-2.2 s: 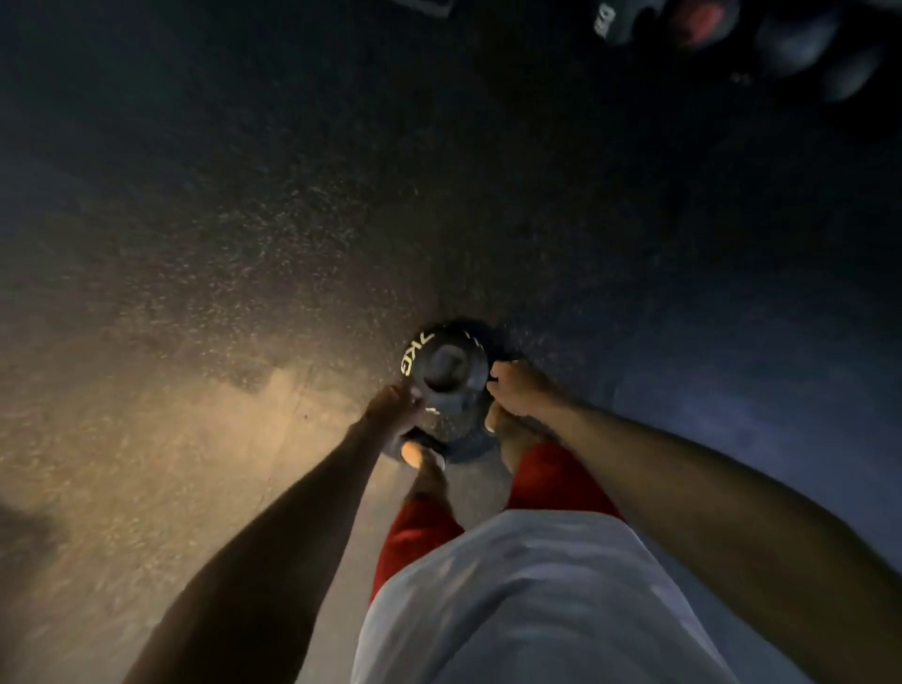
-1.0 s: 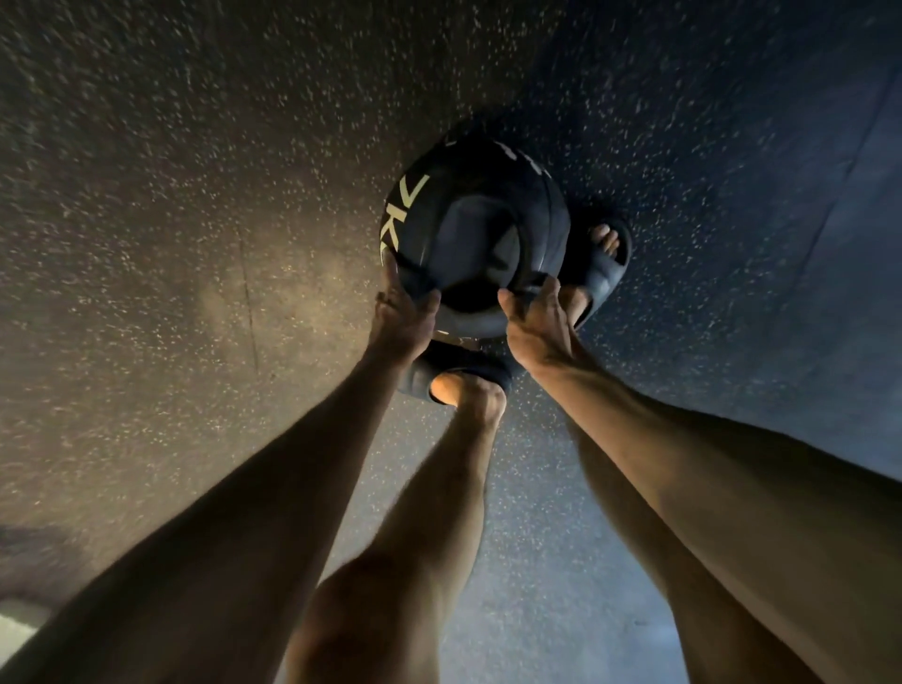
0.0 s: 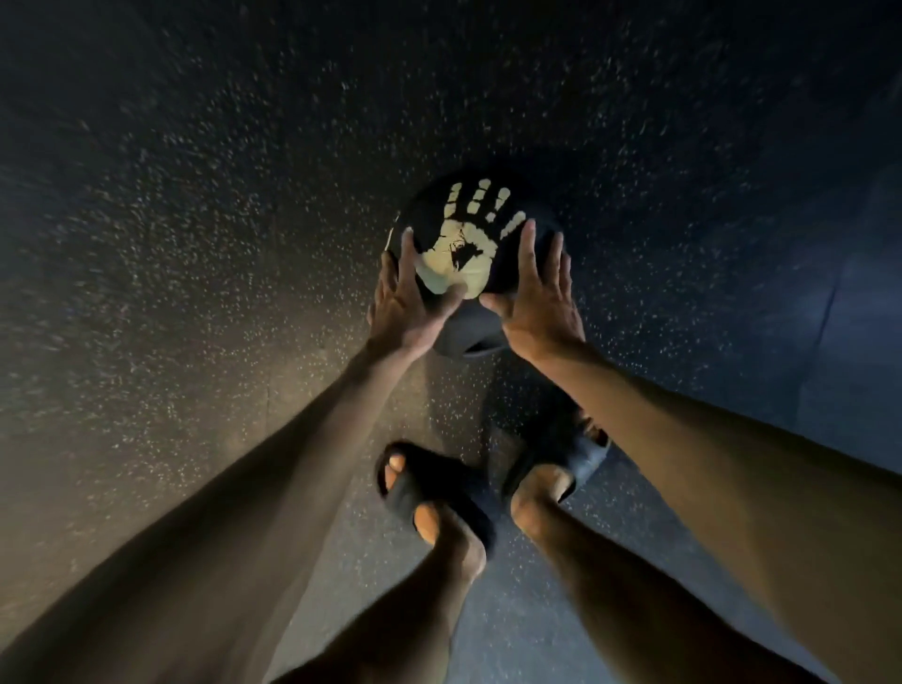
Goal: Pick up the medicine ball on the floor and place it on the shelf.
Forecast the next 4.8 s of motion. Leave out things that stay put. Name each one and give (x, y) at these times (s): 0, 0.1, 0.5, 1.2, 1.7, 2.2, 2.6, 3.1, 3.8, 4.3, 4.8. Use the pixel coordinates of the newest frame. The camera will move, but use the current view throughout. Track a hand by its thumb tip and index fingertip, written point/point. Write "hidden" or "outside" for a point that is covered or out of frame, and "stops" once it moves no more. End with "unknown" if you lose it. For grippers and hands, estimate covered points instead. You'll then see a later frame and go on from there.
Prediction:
black 7KG medicine ball with cream handprint: (474, 261) (479, 236) (489, 144) outside outside outside outside outside outside outside outside
left hand: (472, 288)/(406, 233) (481, 292)/(416, 216) (499, 123)/(435, 78) (477, 33)/outside outside outside outside outside outside outside outside
right hand: (481, 287)/(536, 218) (494, 240)/(541, 178) (495, 146)/(550, 101) outside outside outside outside outside outside outside outside

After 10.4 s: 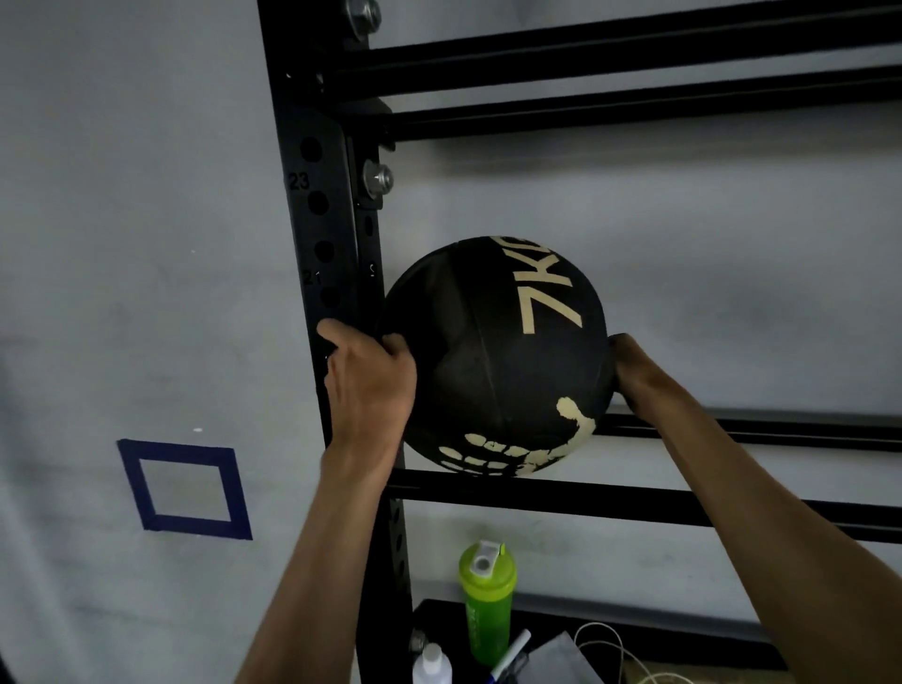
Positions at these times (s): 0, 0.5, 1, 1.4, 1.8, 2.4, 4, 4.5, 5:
black 7KG medicine ball with cream handprint: (498, 355) (493, 356) (469, 366) stops
left hand: (387, 335)/(365, 331) (389, 342)/(374, 350) outside outside outside outside unknown
right hand: (590, 358)/(582, 374) (605, 365)/(584, 379) outside outside outside outside outside outside outside

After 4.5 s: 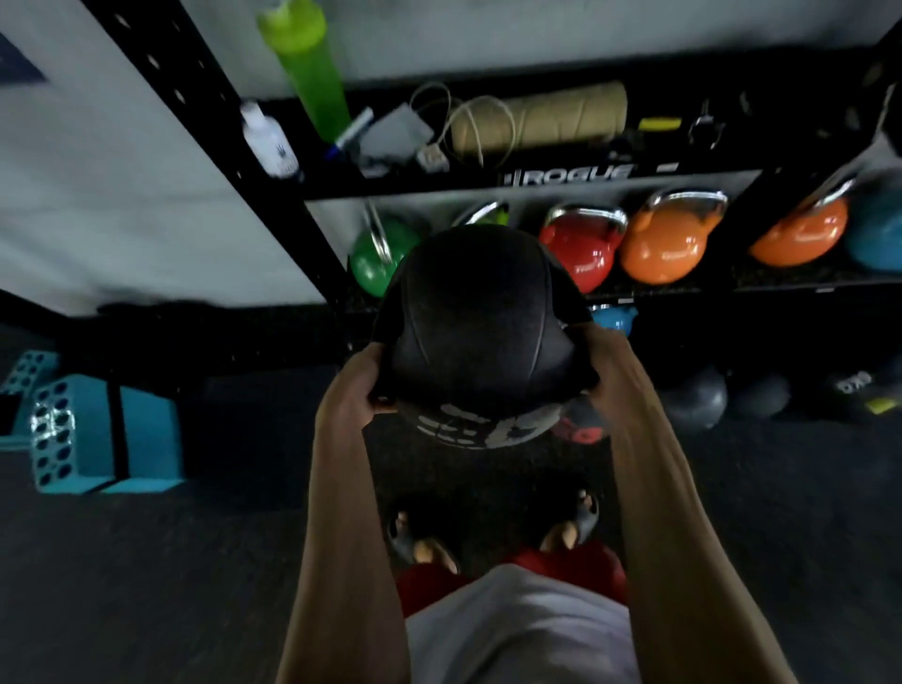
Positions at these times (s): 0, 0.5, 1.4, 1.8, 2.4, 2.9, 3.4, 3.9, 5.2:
black medicine ball with gray handprint: (482, 336) (500, 165) hidden outside outside outside outside outside outside
left hand: (388, 349)/(412, 362) (352, 194)/(385, 205) unknown
right hand: (557, 325)/(554, 335) (665, 116)/(639, 126) unknown

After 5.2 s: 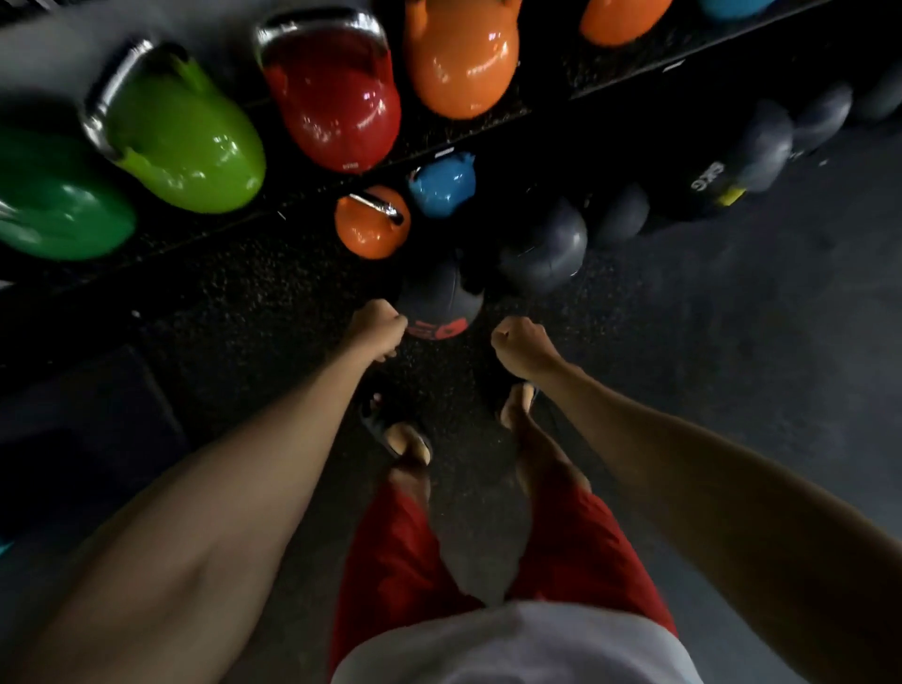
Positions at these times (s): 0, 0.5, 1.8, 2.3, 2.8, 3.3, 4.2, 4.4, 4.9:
black medicine ball with red handprint: (440, 295) (440, 295) (446, 309) (508, 211) hidden hidden hidden hidden hidden
left hand: (398, 320)/(402, 330) (395, 300)/(390, 304) (355, 323)/(365, 335) unknown
right hand: (499, 337)/(495, 349) (486, 299)/(488, 309) (529, 301)/(530, 315) (674, 184)/(705, 202) unknown

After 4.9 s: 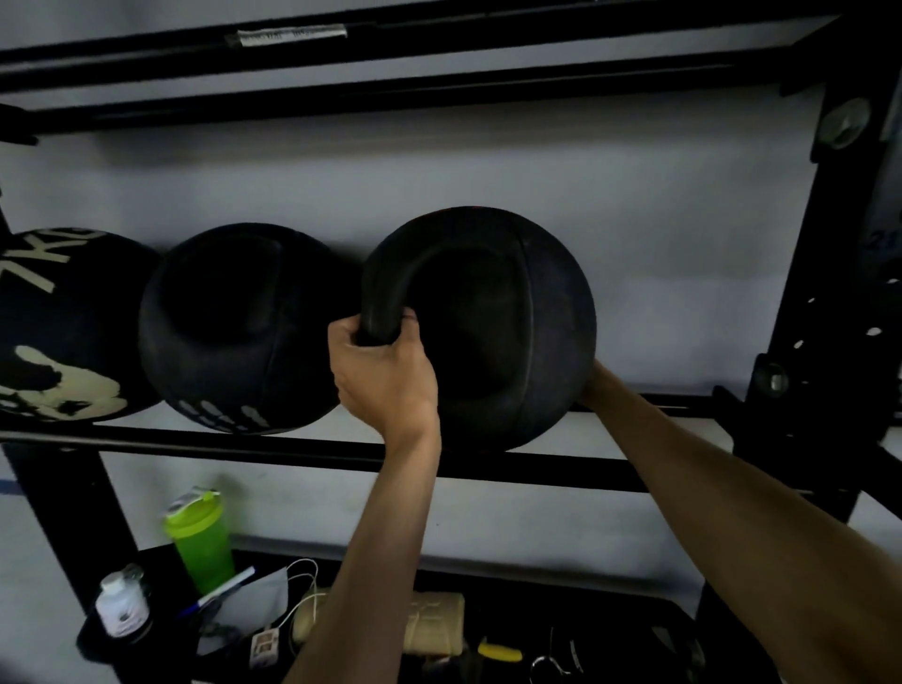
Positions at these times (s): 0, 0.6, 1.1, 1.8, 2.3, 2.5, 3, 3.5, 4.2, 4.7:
black medicine ball with red handprint: (476, 329) (474, 322) (480, 356) stops
left hand: (406, 308)/(379, 315) (430, 332)/(384, 323) outside outside outside outside outside outside outside outside
right hand: (547, 353)/(542, 353) (589, 382)/(570, 388) outside outside outside outside outside outside outside unknown

